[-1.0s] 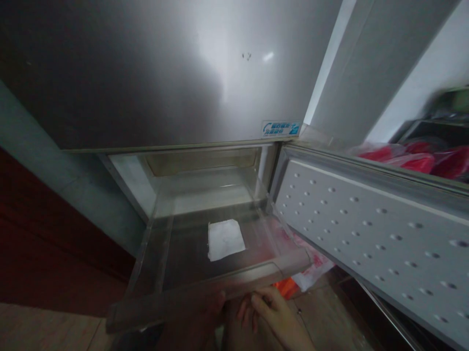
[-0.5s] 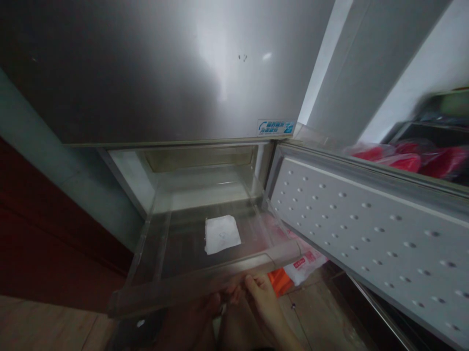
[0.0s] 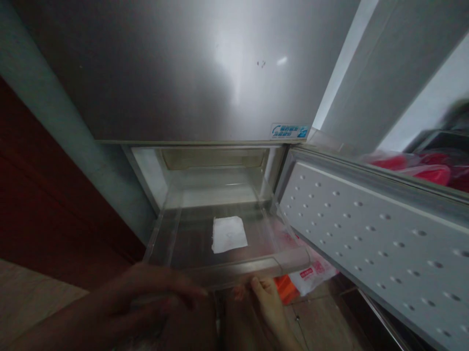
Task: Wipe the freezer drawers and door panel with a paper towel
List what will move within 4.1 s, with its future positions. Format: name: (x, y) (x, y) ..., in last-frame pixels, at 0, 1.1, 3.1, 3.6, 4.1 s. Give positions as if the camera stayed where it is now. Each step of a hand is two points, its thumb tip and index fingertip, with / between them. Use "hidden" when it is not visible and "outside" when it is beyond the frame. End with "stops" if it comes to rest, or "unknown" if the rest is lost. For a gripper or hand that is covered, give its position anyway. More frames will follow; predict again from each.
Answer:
white paper towel: (229, 234) (231, 228) (266, 233) (280, 253) (259, 236)
left hand: (177, 302)/(190, 296) (226, 239)/(238, 228) (269, 232)/(265, 239) (288, 265)/(276, 270) (267, 230)/(260, 241)

